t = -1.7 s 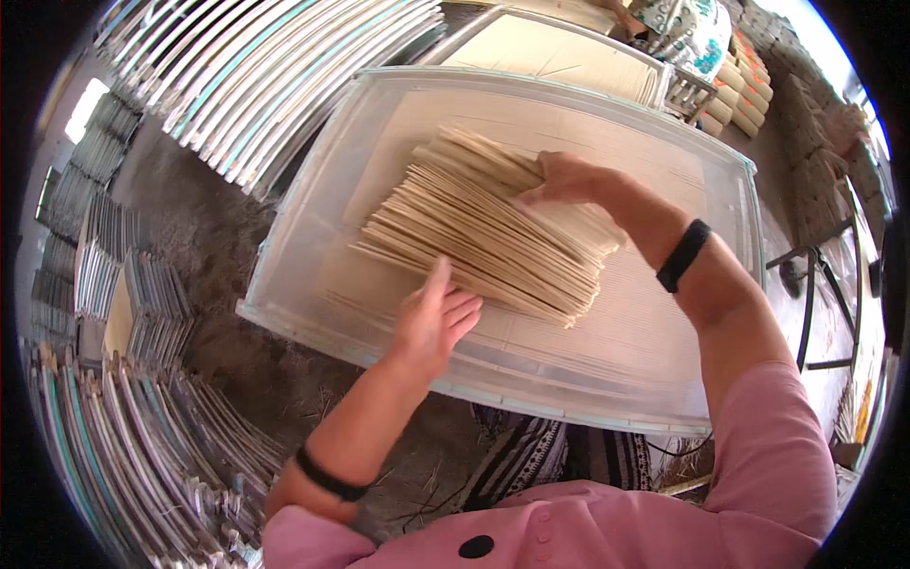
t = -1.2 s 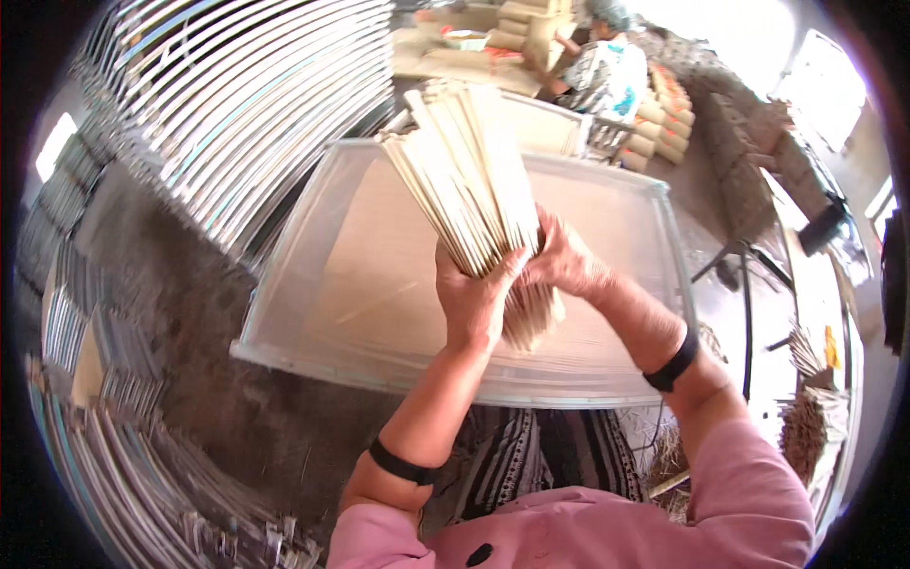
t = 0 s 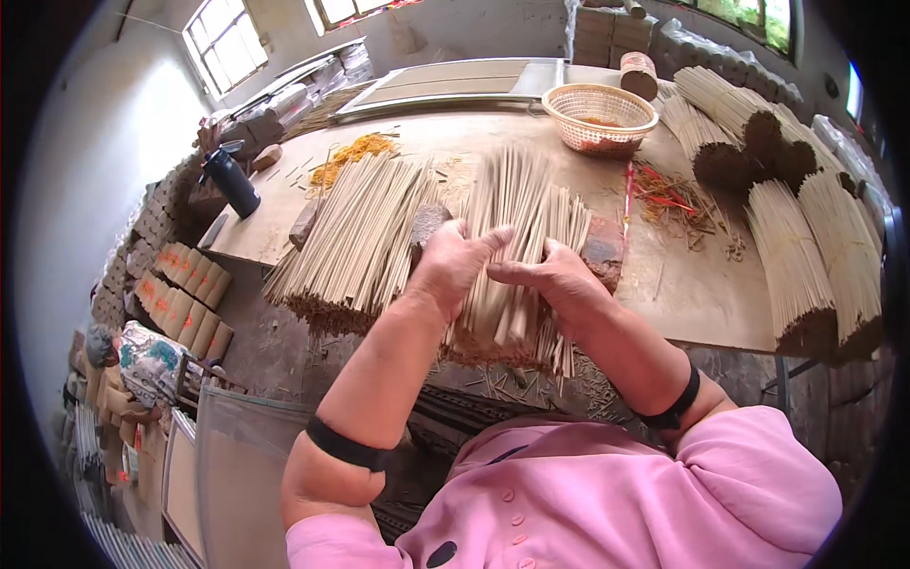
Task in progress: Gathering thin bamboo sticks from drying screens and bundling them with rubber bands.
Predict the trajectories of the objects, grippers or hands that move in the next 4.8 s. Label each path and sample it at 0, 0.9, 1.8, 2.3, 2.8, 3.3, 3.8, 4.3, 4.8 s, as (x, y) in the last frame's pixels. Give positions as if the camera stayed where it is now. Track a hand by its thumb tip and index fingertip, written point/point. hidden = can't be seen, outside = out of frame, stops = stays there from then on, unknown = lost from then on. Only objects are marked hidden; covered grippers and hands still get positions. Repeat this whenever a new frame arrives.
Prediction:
teal-edged mesh drying screen: (263, 491) (263, 491) (233, 556) hidden hidden hidden hidden hidden hidden
thick bundle of bamboo sticks: hidden hidden (266, 563) (266, 563) (266, 563) (266, 563) (269, 545) stops
left hand: (511, 231)/(499, 227) (338, 527)/(339, 510) outside unknown
right hand: (495, 266)/(505, 251) (359, 481)/(337, 457) (341, 369)/(338, 356) outside/(216, 558) unknown

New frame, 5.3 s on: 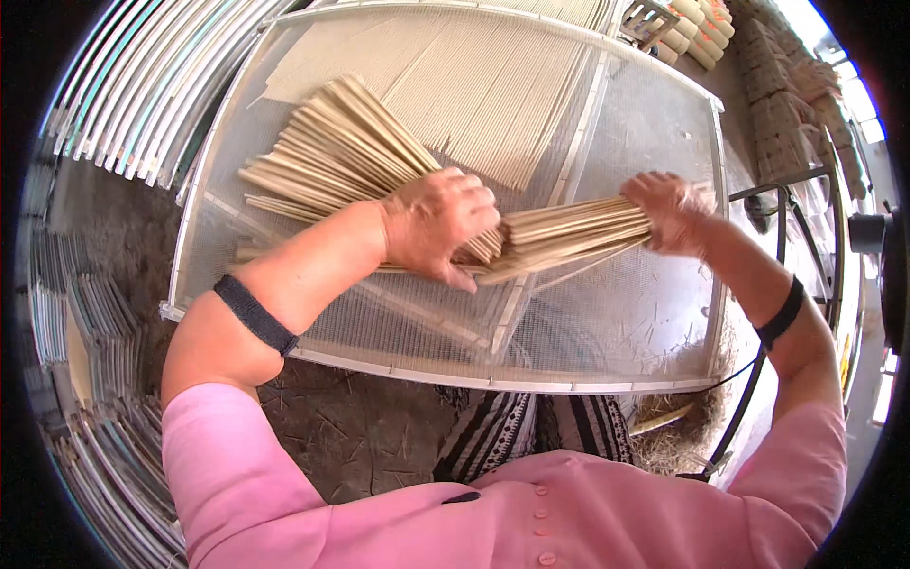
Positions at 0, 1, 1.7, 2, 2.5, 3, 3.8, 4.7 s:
thick bundle of bamboo sticks: (462, 220) (360, 127) (585, 307) (757, 562) outside outside stops
left hand: (468, 282)/(488, 215) (380, 135)/(347, 127) (661, 469)/(649, 310) unknown
right hand: (643, 234)/(632, 195) (381, 211)/(374, 125) (592, 525)/(681, 378) outside unknown

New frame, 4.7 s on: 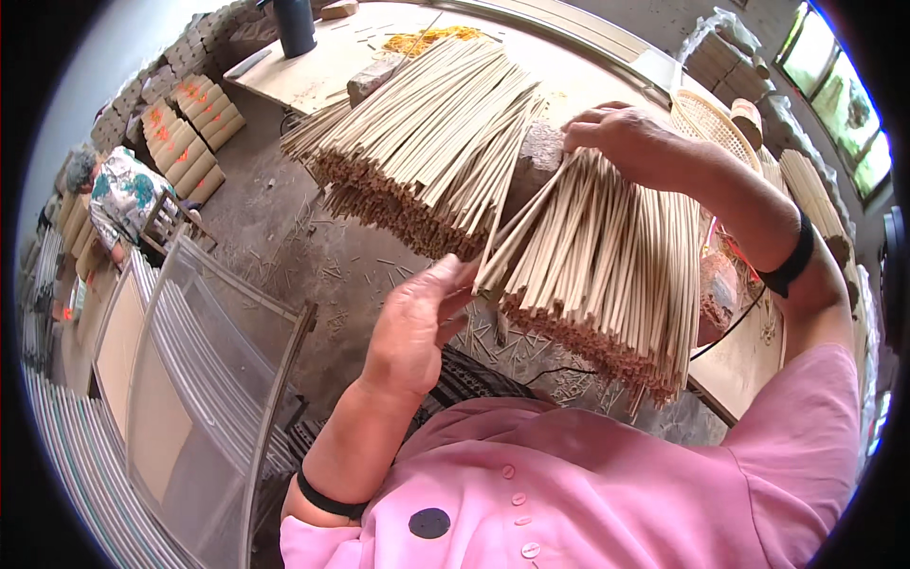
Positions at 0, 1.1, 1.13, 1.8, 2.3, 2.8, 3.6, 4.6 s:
white-framed mesh drying screen: (210, 398) (210, 398) (210, 398) (210, 398) (201, 433) (173, 418) hidden hidden
left hand: (451, 265)/(474, 271) (402, 228)/(435, 212) (403, 228)/(433, 213) (457, 225)/(505, 266) (269, 506)/(279, 494) (270, 484)/(274, 469) unknown
right hand: (602, 141)/(574, 145) (517, 167)/(508, 156) (514, 163)/(510, 154) (749, 390)/(784, 341) (295, 313)/(296, 277) (344, 271)/(341, 253) unknown

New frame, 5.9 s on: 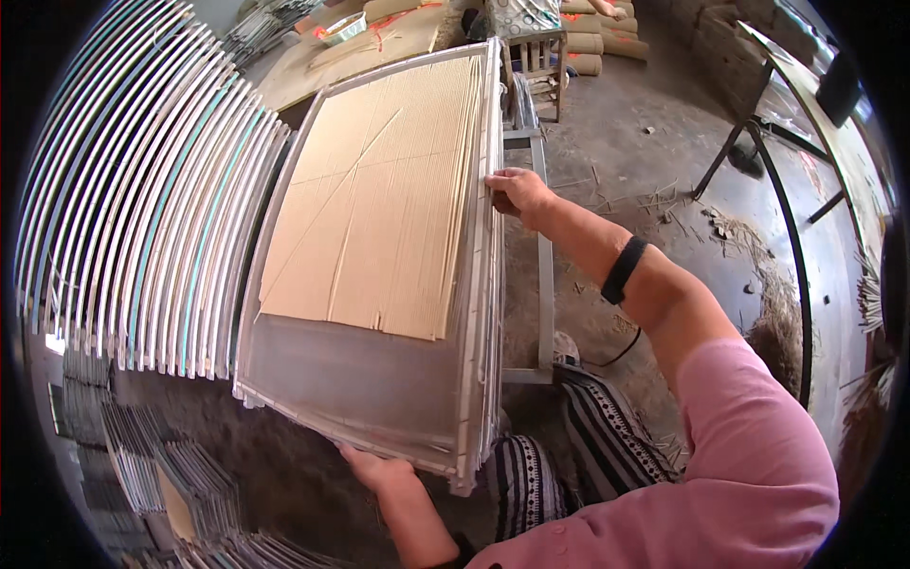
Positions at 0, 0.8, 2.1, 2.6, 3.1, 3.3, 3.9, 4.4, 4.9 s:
mesh drying screen with pale bamboo frame: (373, 249) (444, 316) (439, 324) stops
loose bunch of bamboo sticks: (363, 249) (363, 249) (385, 322) (395, 329) (371, 327) (366, 323) (376, 350) (369, 340) (369, 340)
fanned bunch of bamboo sticks: (398, 114) (398, 114) (398, 114) (533, 266) (539, 282) (552, 280) (520, 266) (554, 257) (544, 312)
left hand: (339, 436)/(362, 418) (247, 396)/(269, 408) (519, 421)/(476, 359) (515, 416)/(496, 354) (466, 346)/(427, 276) (462, 346)/(442, 269) (447, 369)/(443, 312) (570, 335)/(573, 334) (588, 329)/(587, 309)
right hand: (488, 178)/(491, 185) (508, 442)/(496, 451) (552, 196)/(554, 170) (400, 190)/(419, 181) (444, 278)/(451, 266) (531, 248)/(532, 204) (574, 233)/(533, 216) (618, 262)/(595, 229) (603, 405)/(609, 330)

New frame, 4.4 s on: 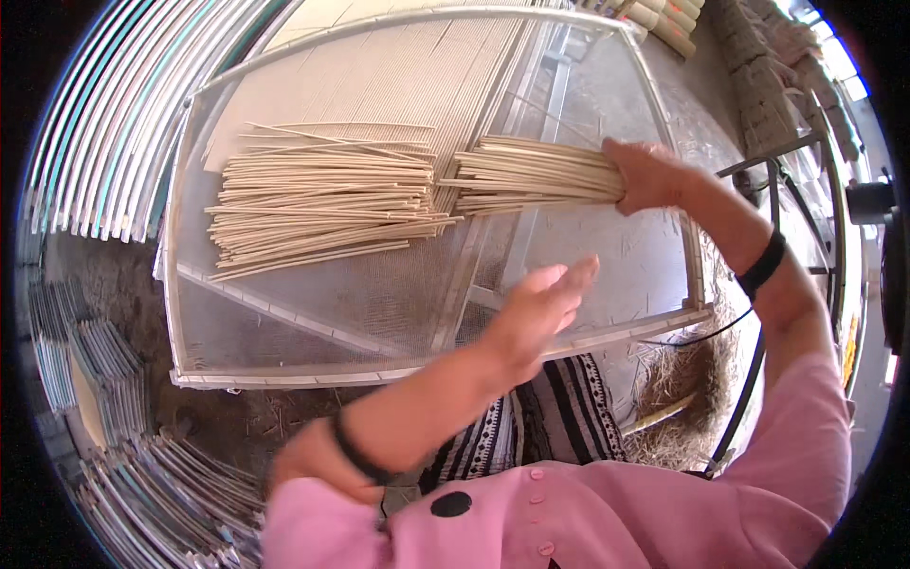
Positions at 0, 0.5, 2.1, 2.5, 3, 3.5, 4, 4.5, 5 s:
fanned bunch of bamboo sticks: (555, 175) (554, 226) outside (645, 561) (668, 491) (702, 502) (714, 554) (758, 502) (740, 473)
small handful of bamboo sticks: hidden hidden hidden hidden (733, 478) (732, 497) (789, 539) hidden hidden
left hand: (585, 264)/(566, 264) (606, 265)/(602, 242) outside/(696, 556) outside/(700, 548) (687, 526)/(717, 459) (716, 523)/(738, 499) outside/(752, 542) (765, 518)/(806, 478) (769, 482)/(802, 441)
right hand: (624, 208)/(611, 165) (590, 356)/(624, 274) outside/(689, 563) outside/(694, 555) (698, 540)/(727, 506) (705, 559)/(722, 533) unknown

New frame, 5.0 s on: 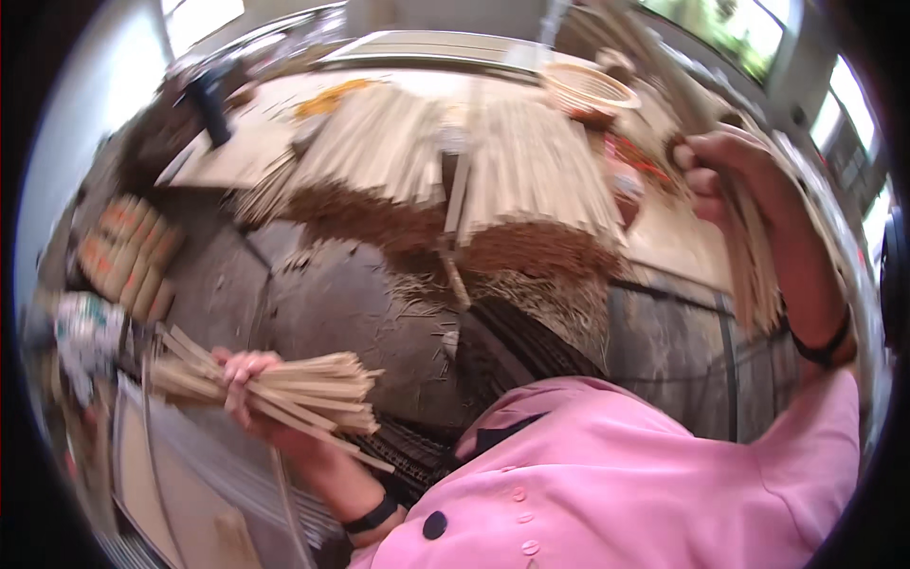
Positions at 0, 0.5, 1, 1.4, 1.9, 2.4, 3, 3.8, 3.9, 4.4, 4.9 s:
fanned bunch of bamboo sticks: (267, 391) (249, 519) (253, 526) (229, 469) (294, 447) (342, 425) (329, 374) (326, 398) (329, 392) (328, 131) (347, 153)
small handful of bamboo sticks: (711, 156) (174, 317) (308, 145) (253, 196) (253, 196) (253, 196) (253, 196) hidden hidden hidden hidden
splayed handful of bamboo sticks: hidden hidden hidden hidden hidden hidden (395, 330) (711, 132) (692, 146) (716, 179) (694, 199)
left hand: (236, 393)/(216, 356) (234, 525)/(204, 500) (258, 528)/(232, 510) (235, 466)/(209, 443) (309, 436)/(286, 404) (348, 416)/(335, 381) (359, 358)/(356, 338) (310, 371)/(288, 343) (314, 363)/(294, 331) (349, 134)/(335, 131) (414, 148)/(356, 121)
right hand: (694, 139)/(683, 153) (151, 312)/(159, 314) (267, 127)/(280, 127) (198, 388)/(193, 344) (343, 469)/(304, 405) (373, 429)/(346, 413) (394, 364)/(367, 332) (697, 124)/(695, 114) (671, 154)/(671, 147) (702, 188)/(694, 183) (679, 222)/(672, 212)

